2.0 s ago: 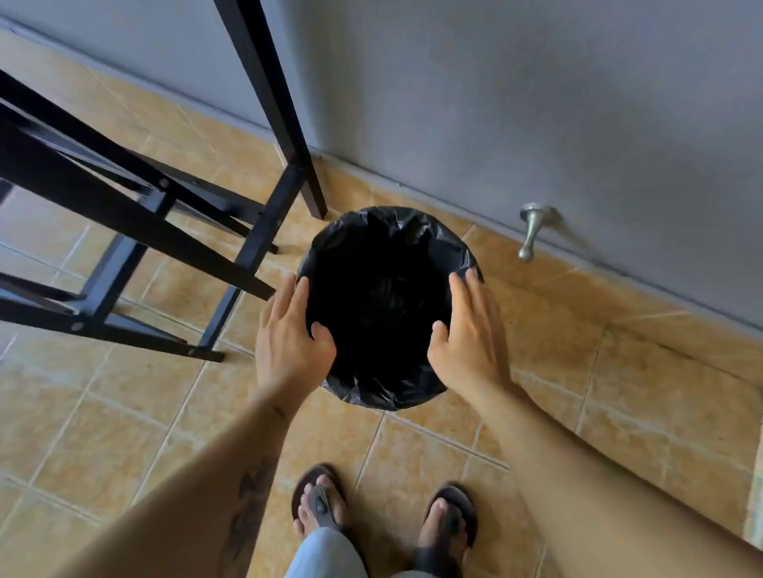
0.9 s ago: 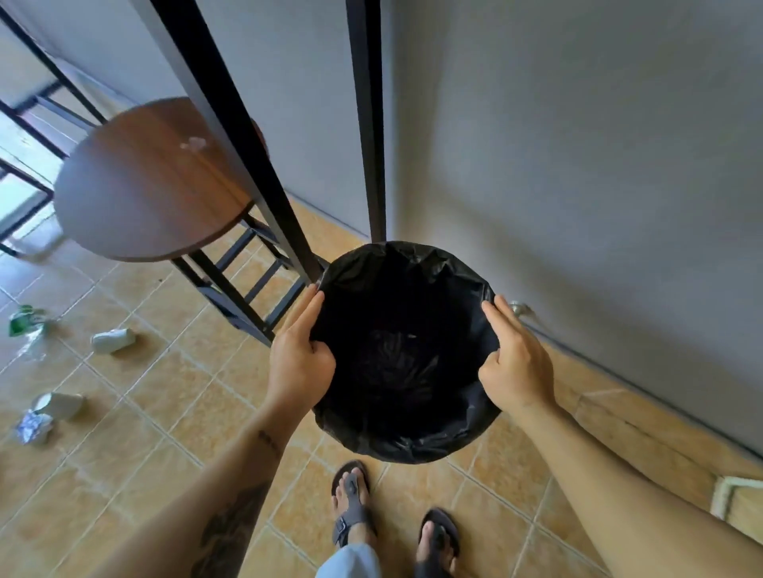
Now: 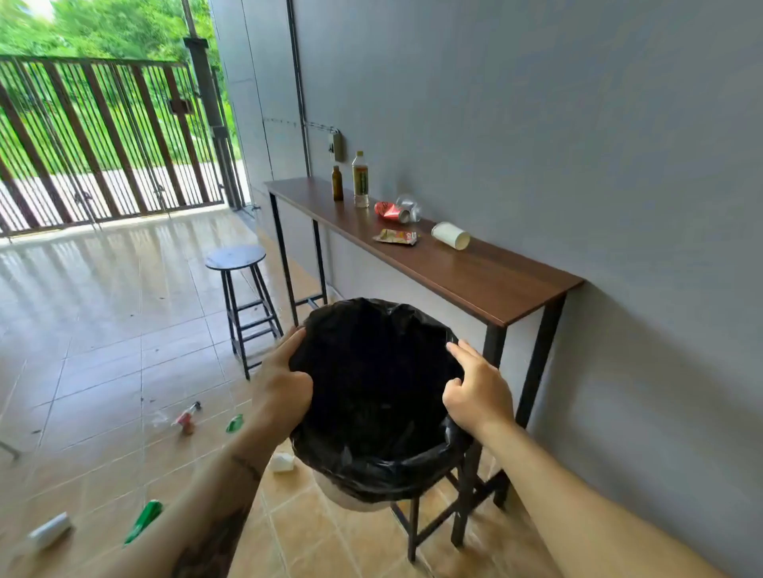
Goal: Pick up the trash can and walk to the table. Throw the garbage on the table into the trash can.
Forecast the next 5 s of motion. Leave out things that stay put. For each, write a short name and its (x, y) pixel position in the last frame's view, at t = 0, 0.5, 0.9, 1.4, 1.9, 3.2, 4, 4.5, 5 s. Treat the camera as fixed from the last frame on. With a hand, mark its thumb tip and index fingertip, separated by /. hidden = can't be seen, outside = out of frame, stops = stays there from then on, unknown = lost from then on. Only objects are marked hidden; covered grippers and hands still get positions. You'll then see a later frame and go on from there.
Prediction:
trash can with black liner: (379, 402) (318, 327) (344, 292) (354, 286) (351, 288) (334, 288) (324, 276) (316, 273) (324, 265)
white paper cup: (451, 236) (451, 236) (451, 236) (446, 233) (451, 245) (342, 321) stops
colorful snack wrapper: (397, 237) (397, 237) (397, 237) (397, 237) (397, 237) (397, 237) (370, 270) (345, 324) (345, 324)
left hand: (298, 389)/(317, 325) (248, 313)/(263, 268) (290, 284)/(295, 249) (311, 278)/(310, 252) (309, 279)/(307, 255) (296, 277)/(296, 256) (289, 262)/(298, 245) (283, 260)/(286, 243) (292, 255)/(297, 239)
right hand: (452, 383)/(445, 343) (381, 301)/(384, 275) (396, 265)/(396, 251) (440, 237)/(438, 221) (449, 245)/(443, 233) (352, 264)/(348, 245) (356, 249)/(352, 243) (334, 261)/(330, 245) (383, 213)/(386, 196)

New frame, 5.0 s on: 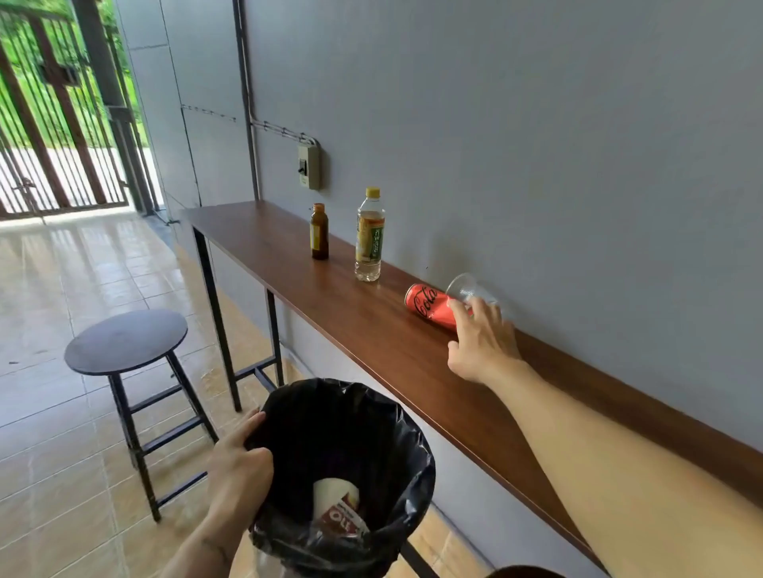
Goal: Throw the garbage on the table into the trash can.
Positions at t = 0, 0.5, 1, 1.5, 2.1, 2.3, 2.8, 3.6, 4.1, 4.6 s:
trash can with black liner: (340, 479) (324, 435) (301, 419) (334, 429) (322, 427) (306, 422) (246, 409) (257, 350) (242, 336) (236, 348)
red cola can: (434, 306) (421, 308) (301, 385) (286, 403) (266, 428) (266, 428) hidden hidden hidden hidden
clear plastic cup: (473, 293) (473, 293) (473, 293) (469, 295) (396, 301) (310, 340) hidden hidden hidden hidden
yellow-capped tea bottle: (370, 236) (370, 236) (370, 236) (370, 236) (370, 236) (370, 236) (370, 236) (370, 231) (236, 281) (243, 343)
left hand: (260, 466)/(269, 408) (261, 405)/(279, 364) (255, 388)/(266, 350) (271, 392)/(284, 349) (254, 396)/(264, 351) (245, 386)/(256, 345) (174, 383)/(185, 342) (193, 331)/(196, 303) (180, 319)/(177, 288) (173, 343)/(171, 309)
right hand: (452, 344)/(454, 304) (433, 336)/(441, 305) (321, 402)/(327, 362) (470, 315)/(481, 283) (397, 322)/(411, 293) (314, 358)/(321, 322) (292, 335)/(304, 299) (357, 247)/(374, 239) (233, 295)/(239, 288) (255, 257)/(254, 229)

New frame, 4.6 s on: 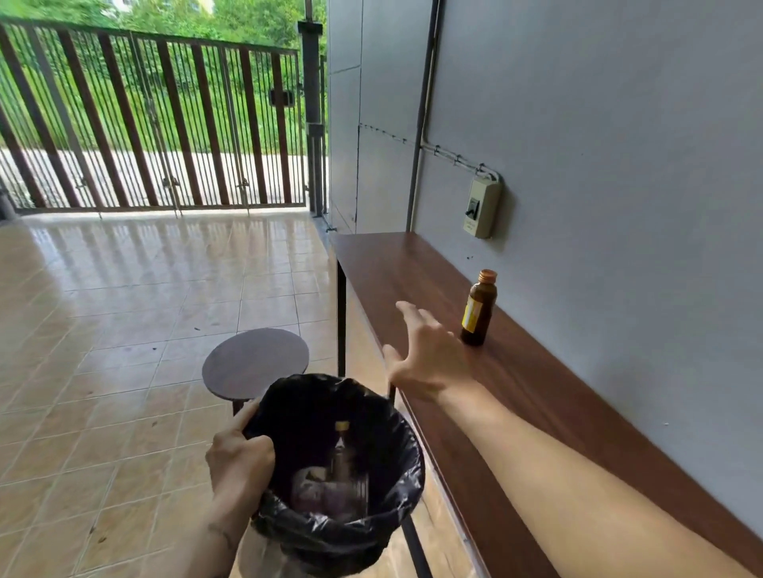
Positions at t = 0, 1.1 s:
trash can with black liner: (334, 477) (312, 449)
small brown glass bottle: (478, 309) (339, 336)
left hand: (261, 451)/(272, 394) (228, 430)/(235, 378)
right hand: (388, 350)/(397, 303) (321, 332)/(325, 284)

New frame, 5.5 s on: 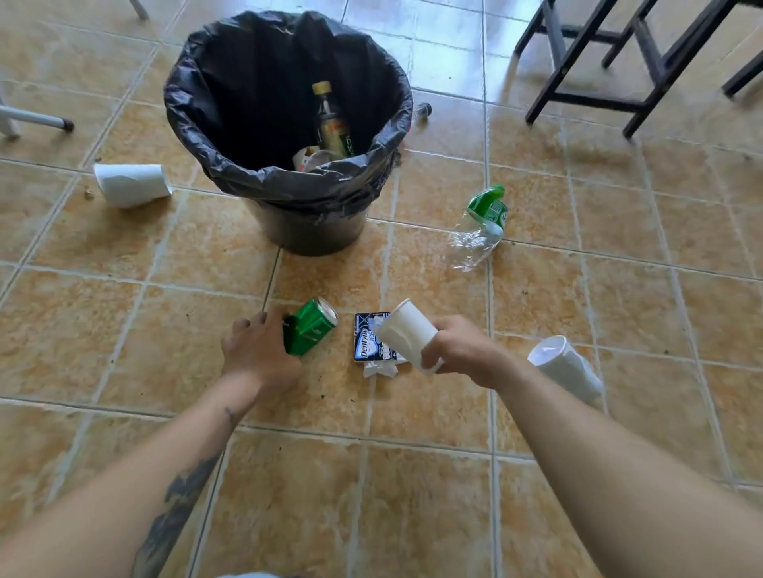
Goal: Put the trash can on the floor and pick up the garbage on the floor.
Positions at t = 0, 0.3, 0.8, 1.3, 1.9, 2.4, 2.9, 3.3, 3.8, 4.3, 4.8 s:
trash can with black liner: (292, 129) (292, 129) (292, 129) (292, 129) (292, 129) (292, 129) (292, 129) (292, 129) (292, 129) (292, 129) (321, 148)
green soda can: (305, 328) (281, 330) (316, 275) (256, 83) (250, 145) stops
white paper cup: (409, 333) (353, 355) (415, 261) (333, 115) (361, 105) stops
blue gum packet: (373, 337) (370, 324) (440, 223) (398, 189) (343, 145) (343, 145) (343, 145) (343, 145) (343, 145) hidden hidden
crushed green-label plastic bottle: (479, 226) (479, 226) (479, 226) (479, 226) (479, 226) (479, 226) (470, 248) (476, 210) (304, 16) (511, 144) (511, 144)
white paper cup with tissue inside: (565, 368) (565, 368) (565, 368) (565, 368) (565, 368) (547, 370) (526, 338) (529, 255) (394, 57) (570, 141) (570, 141)
left hand: (292, 360)/(287, 321) (278, 359)/(270, 320) (302, 306)/(303, 248) (254, 53)/(248, 65) (446, 213)/(464, 197) (489, 259)/(493, 230) (466, 285)/(455, 262) (482, 246)/(466, 196) (324, 39)/outside (218, 101)/(206, 73) (240, 141)/(218, 97)
right hand: (421, 365)/(418, 352) (365, 378)/(371, 352) (427, 295)/(440, 252) (340, 108)/(370, 62) (538, 294)/(549, 262) (561, 390)/(557, 343) (535, 351)/(553, 312) (534, 265)/(559, 215) (389, 12)/outside (385, 123)/(399, 77) (397, 155)/(418, 130)

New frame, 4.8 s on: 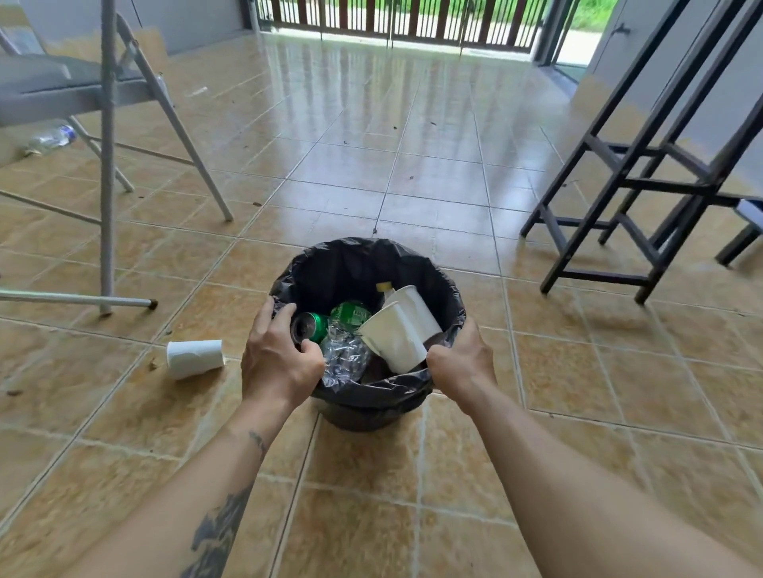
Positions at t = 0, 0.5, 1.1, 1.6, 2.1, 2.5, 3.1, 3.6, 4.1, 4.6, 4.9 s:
trash can with black liner: (367, 331) (498, 357) (571, 316) stops
clear plastic cup: hidden (389, 274) (389, 274) (389, 274) (389, 274) (389, 271) (403, 214) (537, 224) (531, 268) stops
red-label bottle with black cap: (442, 293) (442, 293) (442, 293) (442, 293) (442, 293) (437, 295) (446, 214) (587, 254) (565, 290) stops
left hand: (305, 344)/(292, 308) (442, 350)/(429, 308) (490, 300)/(488, 280) (397, 208)/(401, 198) (378, 242)/(376, 243) (399, 266)/(396, 263) (409, 226)/(410, 194) (546, 233)/(556, 190) (523, 229)/(532, 223) (382, 241)/(390, 237) (303, 280)/(313, 274)
right hand: (440, 355)/(455, 326) (599, 387)/(603, 347) (613, 298)/(632, 278) (459, 216)/(458, 193) (415, 245)/(433, 244) (416, 309)/(420, 302) (432, 219)/(435, 204) (583, 252)/(573, 232) (547, 245)/(546, 225) (455, 247)/(451, 236) (361, 258)/(355, 249)

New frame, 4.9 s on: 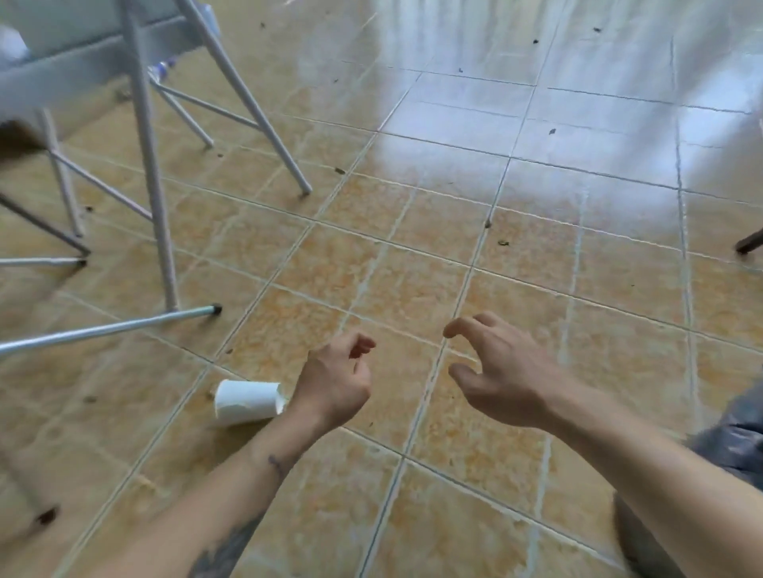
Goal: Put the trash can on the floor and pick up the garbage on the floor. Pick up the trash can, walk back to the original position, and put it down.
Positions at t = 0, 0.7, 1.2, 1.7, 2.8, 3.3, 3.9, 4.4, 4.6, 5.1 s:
trash can with black liner: (709, 489) (709, 489) (709, 489) (709, 489) (709, 489) outside hidden hidden hidden hidden
white paper cup: (249, 402) (256, 414) (367, 368) outside outside stops
left hand: (360, 359)/(376, 346) (266, 431)/(268, 392) (379, 383)/(370, 341) outside (745, 414)/outside outside unknown
right hand: (450, 359)/(442, 328) (384, 431)/(383, 397) (422, 450)/(422, 405) outside outside outside unknown

